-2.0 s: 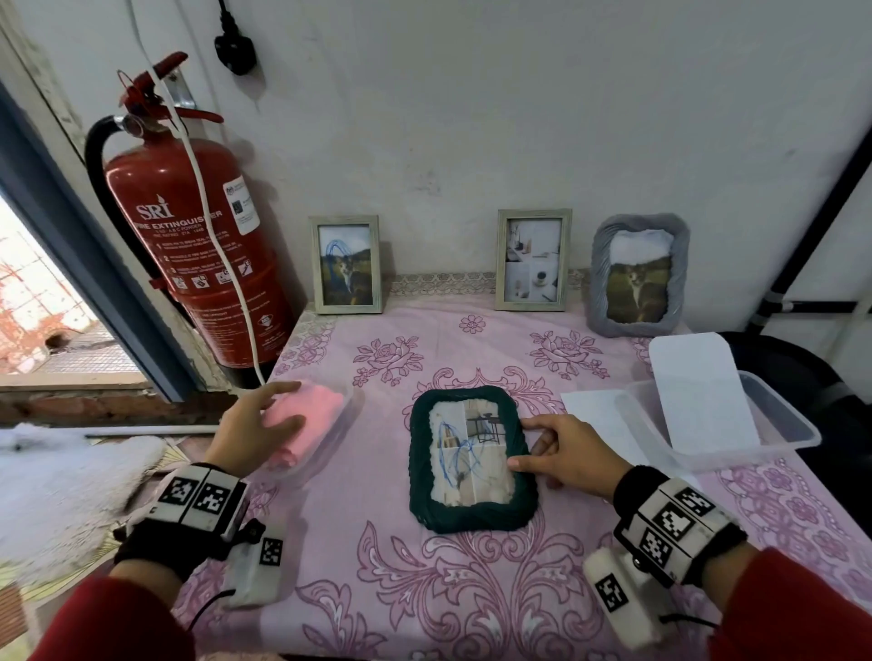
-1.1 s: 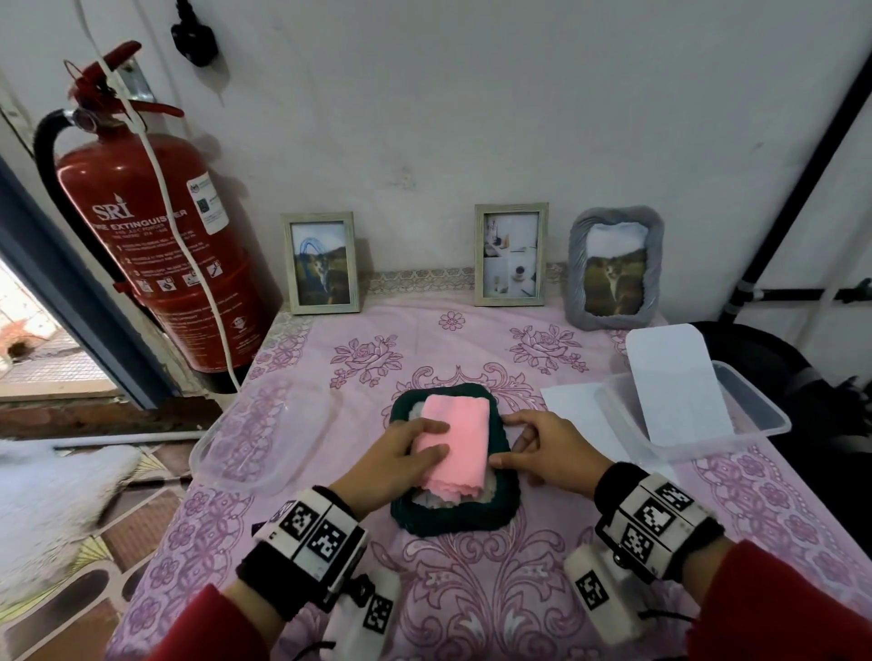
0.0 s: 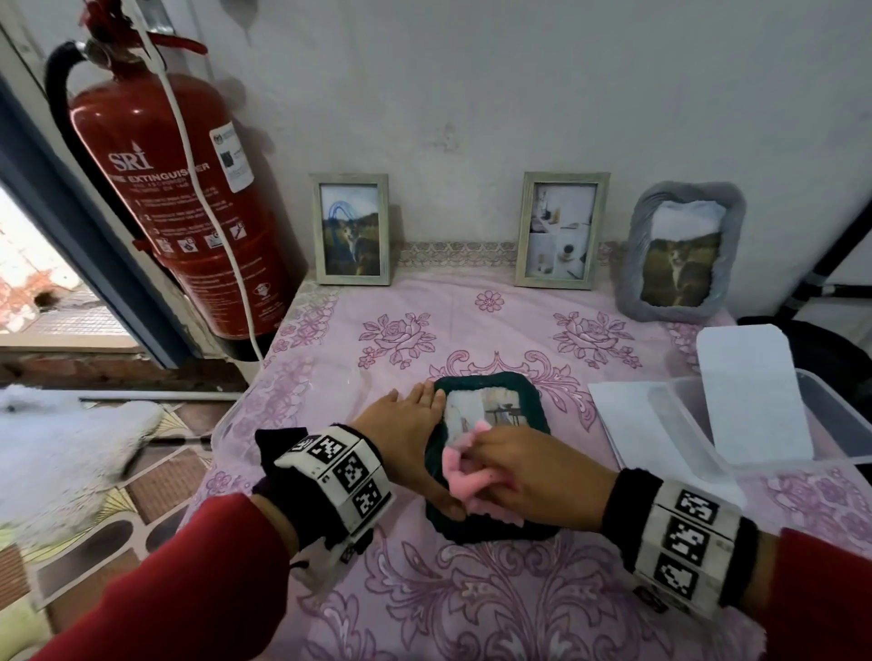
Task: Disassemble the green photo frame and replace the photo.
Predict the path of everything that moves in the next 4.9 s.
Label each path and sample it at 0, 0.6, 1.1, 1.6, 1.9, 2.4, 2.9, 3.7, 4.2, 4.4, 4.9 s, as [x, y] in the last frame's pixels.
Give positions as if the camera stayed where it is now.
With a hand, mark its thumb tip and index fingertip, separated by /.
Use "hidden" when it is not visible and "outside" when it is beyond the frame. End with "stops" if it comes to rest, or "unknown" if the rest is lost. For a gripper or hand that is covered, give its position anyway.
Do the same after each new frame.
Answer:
pink cloth: [469, 474] [464, 435] [514, 434] [476, 480] [515, 450] [504, 481] [475, 447] [472, 427] [506, 451] [472, 452] [507, 426]
right hand: [479, 478]/[474, 486] [470, 445]/[462, 437] [528, 453]/[517, 434] [490, 498]/[470, 478] [534, 469]/[524, 456] [516, 500]/[506, 497] [491, 462]/[473, 452] [479, 447]/[463, 426] [539, 471]/[508, 452] [487, 465]/[467, 445] [529, 445]/[495, 415]

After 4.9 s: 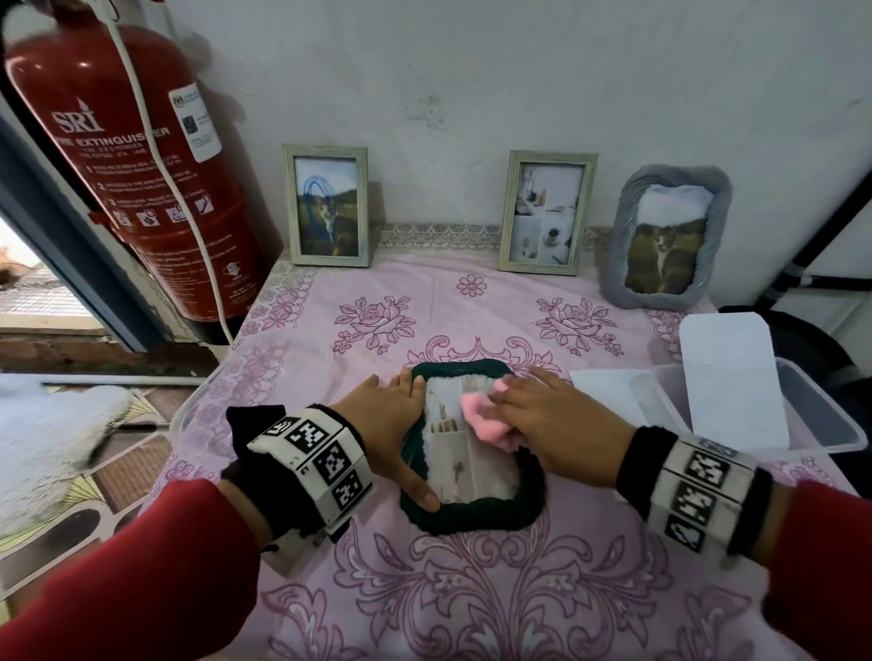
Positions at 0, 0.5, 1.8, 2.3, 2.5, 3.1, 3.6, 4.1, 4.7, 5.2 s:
pink cloth: [486, 414] [457, 494] [476, 456] [480, 446] [483, 440] [465, 419] [303, 334] [269, 401] [283, 399] [255, 418]
left hand: [436, 502]/[424, 369] [436, 499]/[423, 366] [436, 503]/[423, 385] [457, 427]/[438, 463] [457, 417]/[439, 420] [458, 402]/[455, 394] [300, 344]/[309, 301] [264, 411]/[275, 374] [307, 391]/[302, 363] [349, 380]/[349, 349]
right hand: [507, 433]/[474, 402] [492, 495]/[447, 484] [474, 431]/[460, 415] [476, 432]/[483, 388] [501, 398]/[497, 388] [547, 414]/[519, 393] [516, 434]/[504, 413] [510, 432]/[502, 411] [509, 431]/[499, 411] [511, 430]/[505, 407]

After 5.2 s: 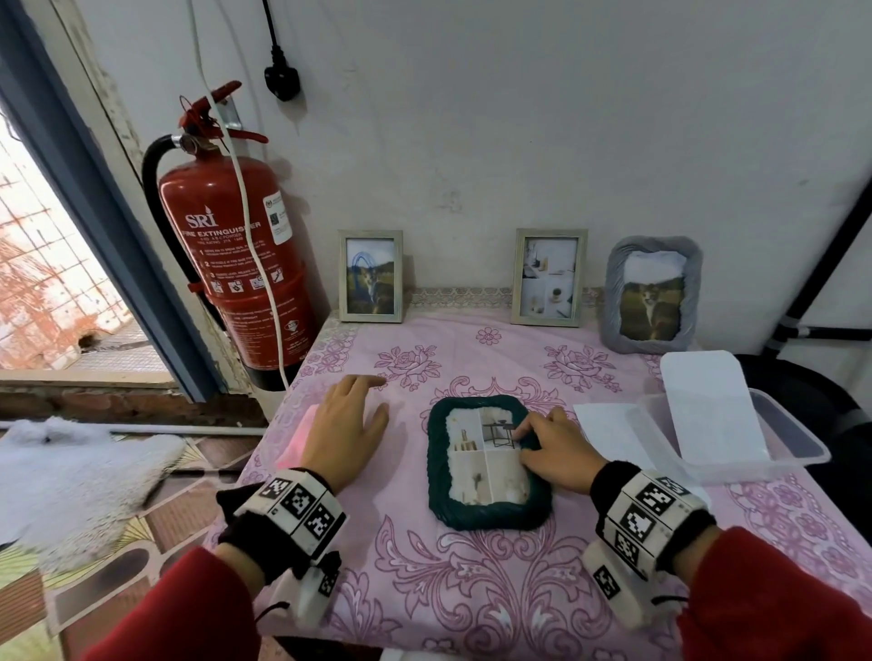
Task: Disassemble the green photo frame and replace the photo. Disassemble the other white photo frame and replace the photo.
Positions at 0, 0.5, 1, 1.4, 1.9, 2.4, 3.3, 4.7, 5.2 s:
dark green photo frame: [486, 461] [488, 455] [497, 418] [488, 363] [462, 309] [454, 290] [454, 303] [446, 292] [449, 297]
left hand: [390, 402]/[389, 379] [450, 435]/[434, 433] [470, 397]/[450, 359] [469, 346]/[449, 302] [439, 261]/[428, 255] [435, 246]/[429, 244] [435, 267]/[427, 253] [356, 243]/[348, 239] [345, 252]/[336, 238]
right hand: [522, 450]/[517, 432] [516, 435]/[537, 422] [536, 380]/[547, 382] [533, 331]/[539, 328] [500, 278]/[509, 268] [488, 261]/[495, 255] [484, 274]/[492, 272] [435, 235]/[424, 227] [386, 231]/[388, 233]

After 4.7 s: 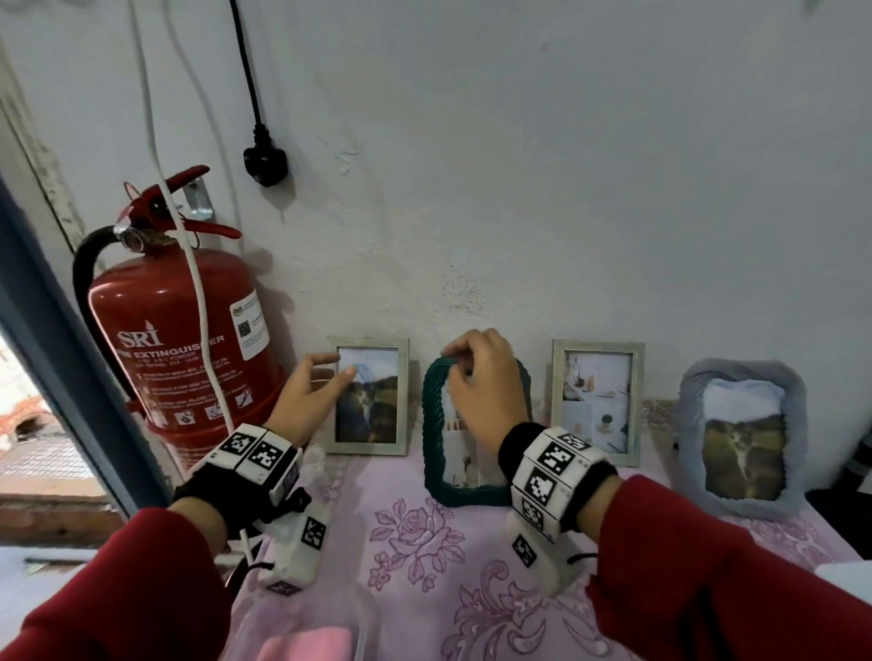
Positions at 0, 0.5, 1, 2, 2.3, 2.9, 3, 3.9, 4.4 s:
off-white wooden photo frame: [368, 395] [368, 395] [367, 398] [460, 357] [540, 466] [606, 654] outside [588, 648] outside
left hand: [350, 365]/[340, 355] [336, 364]/[324, 344] [341, 385]/[333, 374] [390, 336]/[385, 307] [481, 462]/[462, 414] outside/[663, 625] outside/[685, 629] outside/[536, 613] outside
right hand: [459, 363]/[444, 353] [390, 343]/[392, 344] [410, 335]/[395, 336] [533, 303]/[523, 299] [624, 433]/[611, 416] [686, 606]/[658, 596] [695, 610]/[652, 591] [661, 646]/[652, 593] outside/[633, 632]

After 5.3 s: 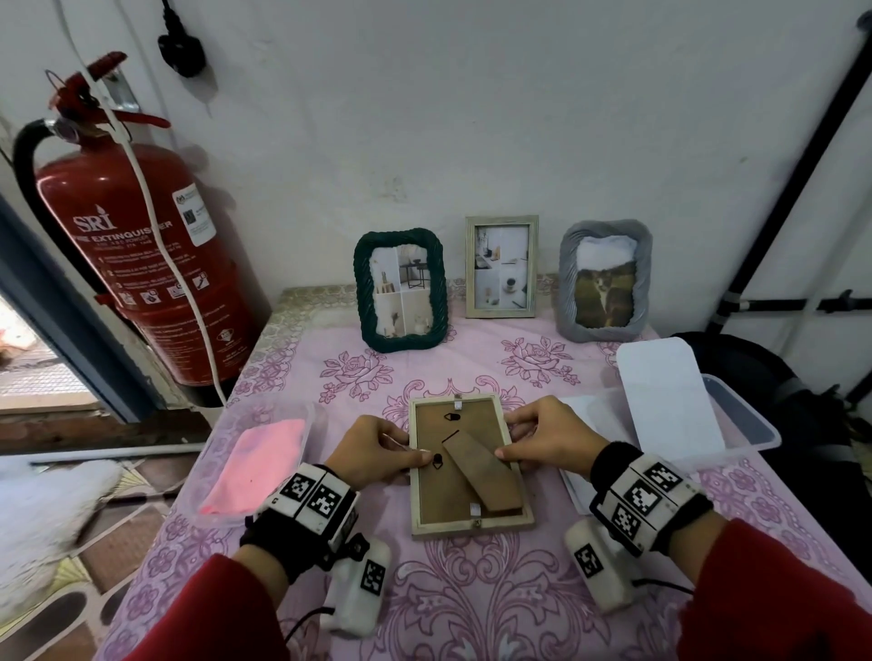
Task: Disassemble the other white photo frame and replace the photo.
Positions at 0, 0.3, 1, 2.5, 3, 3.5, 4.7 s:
left hand: [430, 456]/[407, 446] [427, 452]/[405, 444] [420, 443]/[401, 440] [426, 447]/[407, 435] [459, 534]/[469, 482] [464, 533]/[480, 489] [460, 531]/[455, 509]
right hand: [498, 455]/[491, 433] [497, 453]/[492, 431] [504, 440]/[504, 426] [504, 421]/[503, 401] [456, 403]/[461, 385] [446, 407]/[464, 389] [474, 399]/[460, 394]

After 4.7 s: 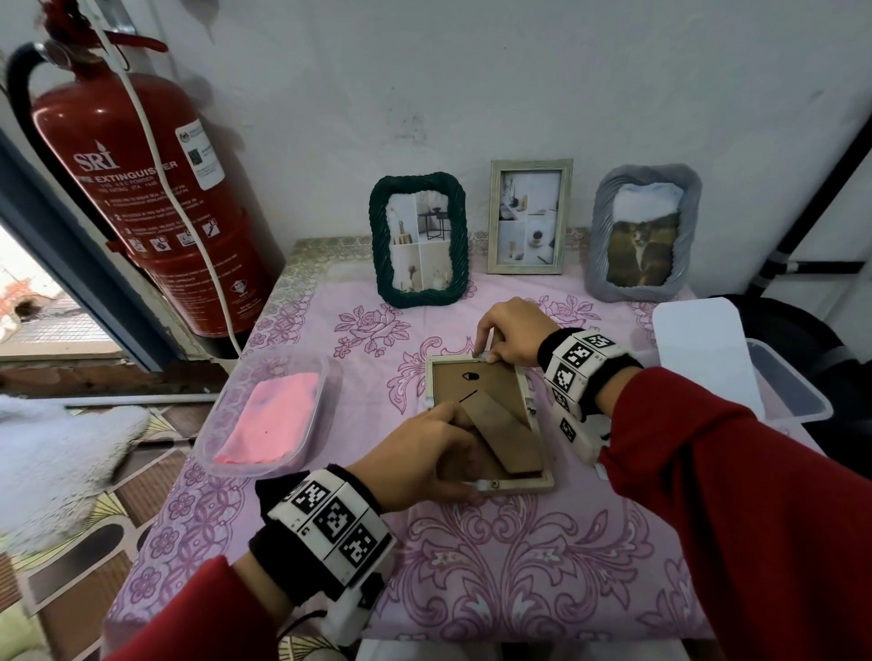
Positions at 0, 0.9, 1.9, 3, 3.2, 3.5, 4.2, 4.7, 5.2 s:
brown backing board with stand: [486, 420] [486, 421] [485, 422] [467, 413] [439, 411] [412, 415] [404, 414] [377, 417] [375, 416]
left hand: [477, 491]/[471, 469] [457, 427]/[454, 405] [456, 427]/[458, 399] [434, 413]/[427, 370] [409, 413]/[402, 365] [382, 411]/[379, 370] [456, 440]/[439, 378] [431, 427]/[406, 383] [449, 438]/[415, 370]
right hand: [494, 358]/[479, 353] [522, 378]/[509, 353] [474, 427]/[498, 409] [495, 395]/[491, 380] [519, 408]/[511, 368] [519, 410]/[517, 364] [519, 412]/[515, 372] stops

